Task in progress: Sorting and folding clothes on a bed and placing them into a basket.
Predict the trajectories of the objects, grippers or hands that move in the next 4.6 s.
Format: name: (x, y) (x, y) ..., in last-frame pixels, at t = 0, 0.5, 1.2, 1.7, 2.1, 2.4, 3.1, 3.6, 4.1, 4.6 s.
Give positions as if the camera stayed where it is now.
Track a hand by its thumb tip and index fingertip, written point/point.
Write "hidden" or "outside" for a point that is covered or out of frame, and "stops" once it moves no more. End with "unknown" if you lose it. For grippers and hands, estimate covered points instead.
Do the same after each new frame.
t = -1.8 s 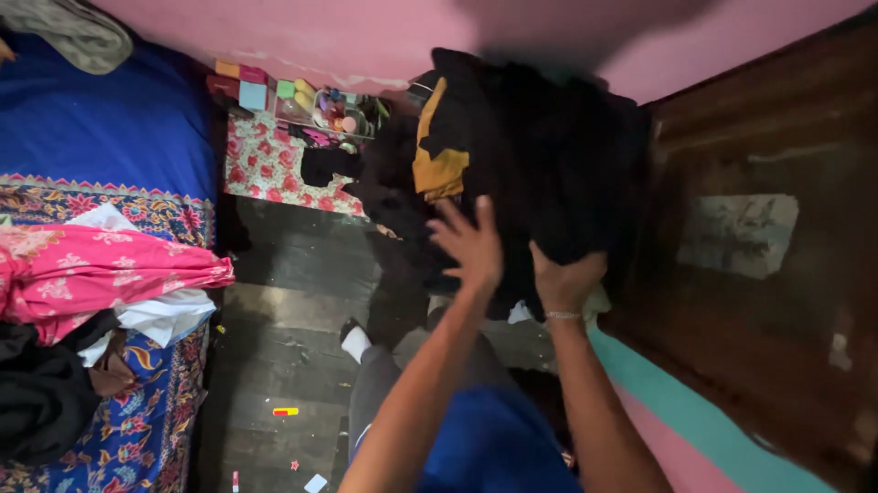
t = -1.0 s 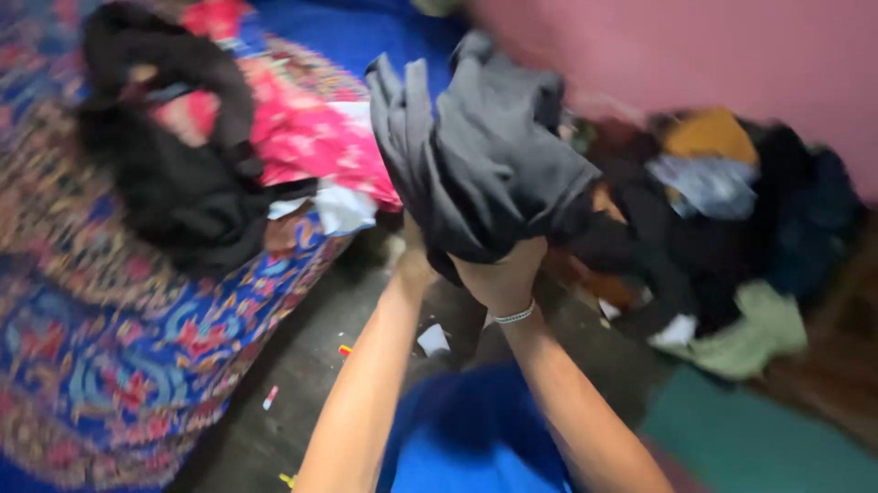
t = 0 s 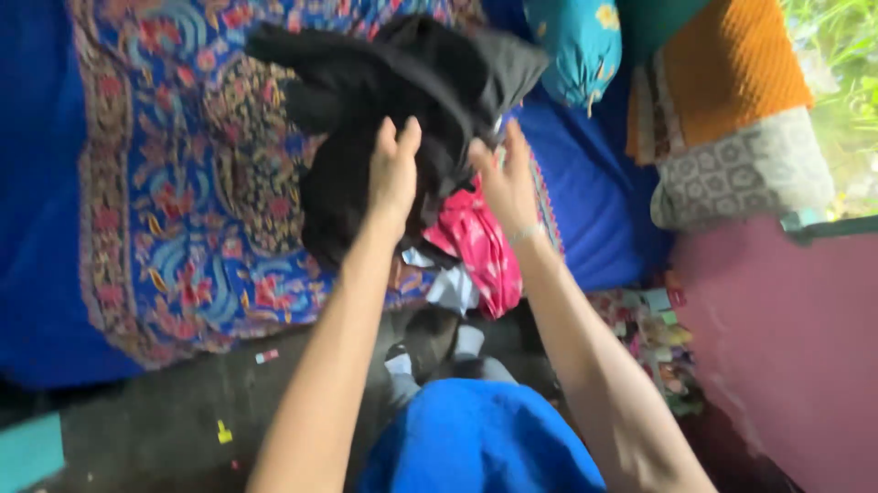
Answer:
dark grey-black garment: (412, 89) (424, 121) (424, 121) (424, 121) (424, 121) (424, 121) (424, 121) (424, 121) (424, 121) hidden
light blue patterned cloth: outside outside outside outside outside outside outside outside (757, 375) (393, 22)
black and teal clothes bundle: outside outside outside outside outside outside outside outside outside (521, 143)
left hand: (409, 118)/(397, 118) (545, 267)/(560, 218) outside outside outside outside outside outside (748, 469)/(752, 461) (450, 139)/(410, 55)
right hand: (474, 145)/(502, 113) (546, 270)/(567, 258) outside outside outside outside outside outside outside (529, 157)/(594, 118)

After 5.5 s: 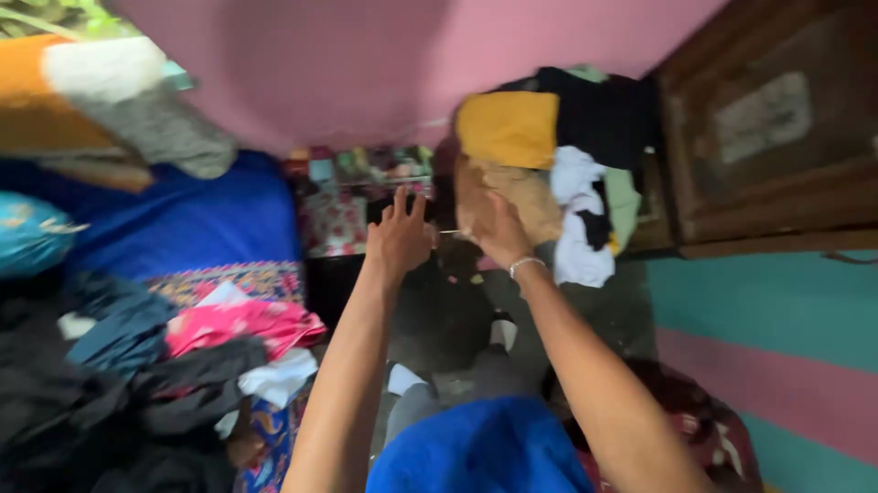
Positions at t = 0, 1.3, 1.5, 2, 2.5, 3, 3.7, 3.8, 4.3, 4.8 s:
mustard garment: (509, 129) (514, 151) (552, 167) (584, 135) (314, 184) (100, 371) outside outside hidden hidden
black and mint green clothes bundle: (604, 137) (612, 134) (618, 156) (694, 144) (349, 298) outside (128, 369) stops
left hand: (424, 240)/(419, 195) (523, 186)/(517, 161) (575, 192)/(567, 180) (623, 168)/(596, 145) (333, 269)/(357, 258) outside (206, 385)/(174, 359) (271, 357)/(244, 325) (496, 310)/(487, 278) (589, 287)/(563, 225)
right hand: (473, 225)/(491, 188) (596, 186)/(616, 160) (605, 208)/(623, 189) (657, 195)/(675, 164) (396, 298)/(434, 255) outside (241, 387)/(242, 358) (302, 360)/(305, 332) (536, 332)/(549, 299) (609, 282)/(628, 253)

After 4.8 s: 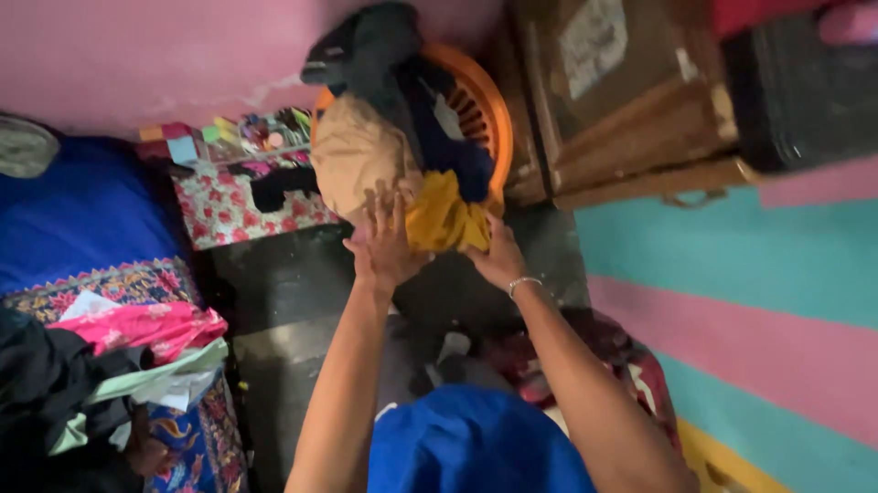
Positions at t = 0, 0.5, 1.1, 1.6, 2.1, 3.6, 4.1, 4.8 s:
tan garment: (359, 157) (359, 157) (365, 161) (379, 161) (395, 167) outside outside outside
grey trousers: (368, 55) (368, 55) (378, 83) (443, 101) (470, 90) outside outside outside
left hand: (432, 258)/(398, 193) (371, 171)/(324, 108) (376, 180)/(328, 164) (372, 150)/(333, 153) (342, 168)/(342, 165) outside outside (279, 284)/(262, 236)
right hand: (465, 248)/(489, 213) (398, 143)/(434, 101) (408, 113)/(420, 83) (441, 136)/(460, 144) (475, 132)/(471, 138) outside outside (321, 273)/(342, 243)

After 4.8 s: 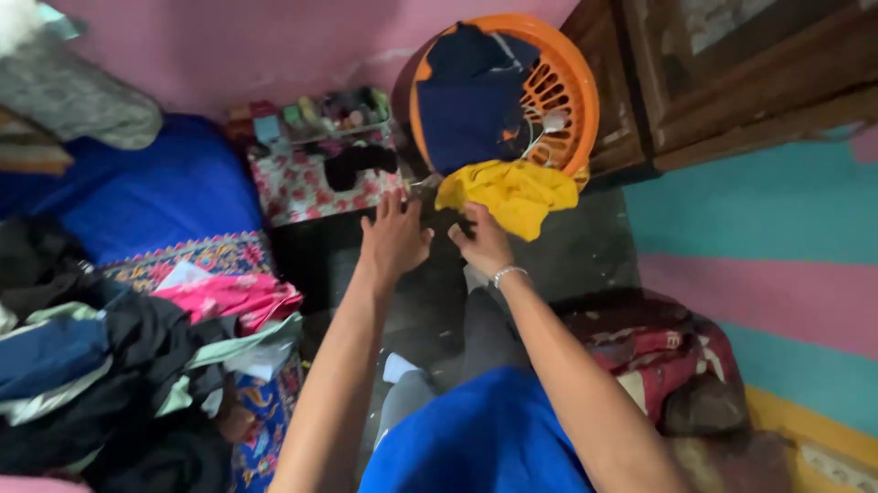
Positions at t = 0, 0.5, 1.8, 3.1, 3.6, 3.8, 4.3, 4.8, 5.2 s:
bright yellow shirt: (510, 192) (507, 199) (536, 153) (181, 343) outside outside (5, 314) stops
folded navy garment: (466, 123) (466, 123) (485, 106) outside outside outside outside outside outside
left hand: (427, 235)/(411, 189) (494, 190)/(476, 163) (527, 143)/(520, 132) outside outside outside outside outside outside
right hand: (452, 230)/(468, 203) (523, 198)/(536, 160) (542, 127)/(529, 129) outside/(58, 484) outside outside outside outside outside

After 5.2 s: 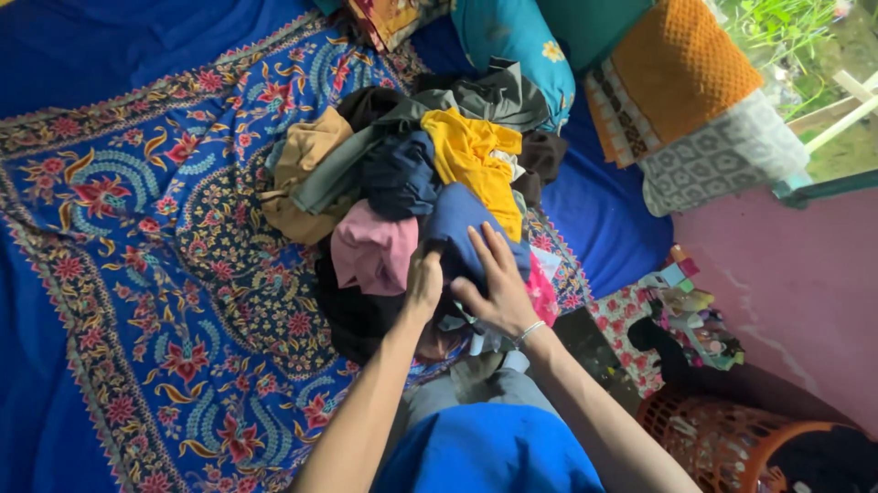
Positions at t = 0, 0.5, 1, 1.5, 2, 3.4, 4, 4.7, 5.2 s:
folded navy garment: (469, 240) (467, 251) (358, 265) (336, 302) (425, 239) outside outside outside (797, 450)
crumpled dark blue garment: (399, 174) (399, 174) (404, 174) (437, 158) (627, 109) (466, 186) (466, 186) (466, 186) hidden
left hand: (436, 243)/(444, 237) (434, 242)/(386, 215) (338, 272)/(339, 268) (318, 311)/(312, 305) (403, 244)/(386, 226) outside/(742, 484) outside outside (806, 478)/(774, 457)
right hand: (461, 282)/(471, 231) (500, 265)/(502, 240) (412, 225)/(418, 201) (458, 159)/(451, 141) (760, 50)/(745, 42) outside outside outside (849, 479)/outside

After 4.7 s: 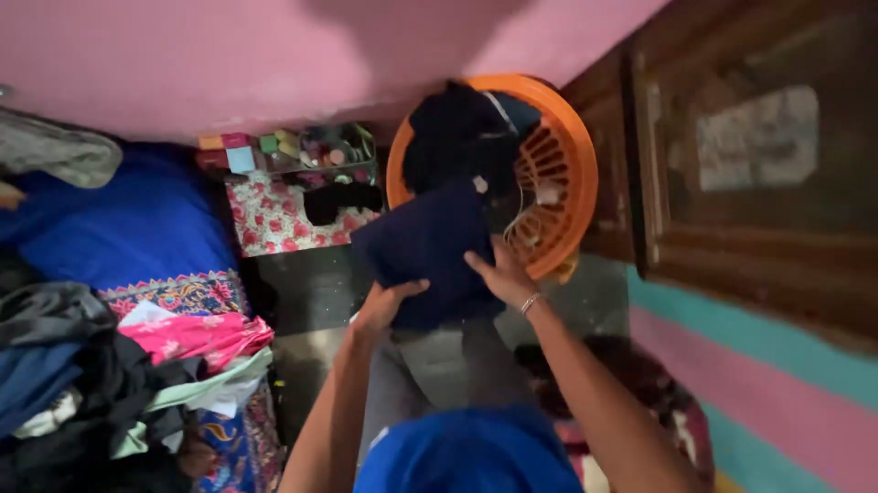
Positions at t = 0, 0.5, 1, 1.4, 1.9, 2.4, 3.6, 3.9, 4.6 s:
folded navy garment: (428, 253) (362, 229) (378, 250) (394, 251) (391, 244) (390, 231) (363, 237) (381, 207) (442, 137)
black garment with pale stripe: (460, 137) (460, 137) (468, 161) (458, 180) (457, 177) (582, 224) (547, 209) (559, 209) (546, 230)
grey sock: hidden hidden (448, 131) (448, 131) (448, 131) (448, 131) (484, 211) (493, 232) (506, 196)
left hand: (425, 284)/(413, 259) (369, 258)/(369, 250) (387, 275)/(379, 271) (405, 274)/(391, 277) (404, 267)/(385, 274) (406, 255)/(383, 256) (378, 261)/(365, 267) (398, 234)/(378, 232) (433, 160)/(401, 131)
right hand: (464, 246)/(479, 221) (460, 154)/(488, 98) (506, 160)/(506, 128) (496, 174)/(481, 110) (506, 183)/(499, 171) (561, 190)/(553, 188) (453, 240)/(459, 219) (475, 231)/(481, 210) (511, 198)/(513, 186)

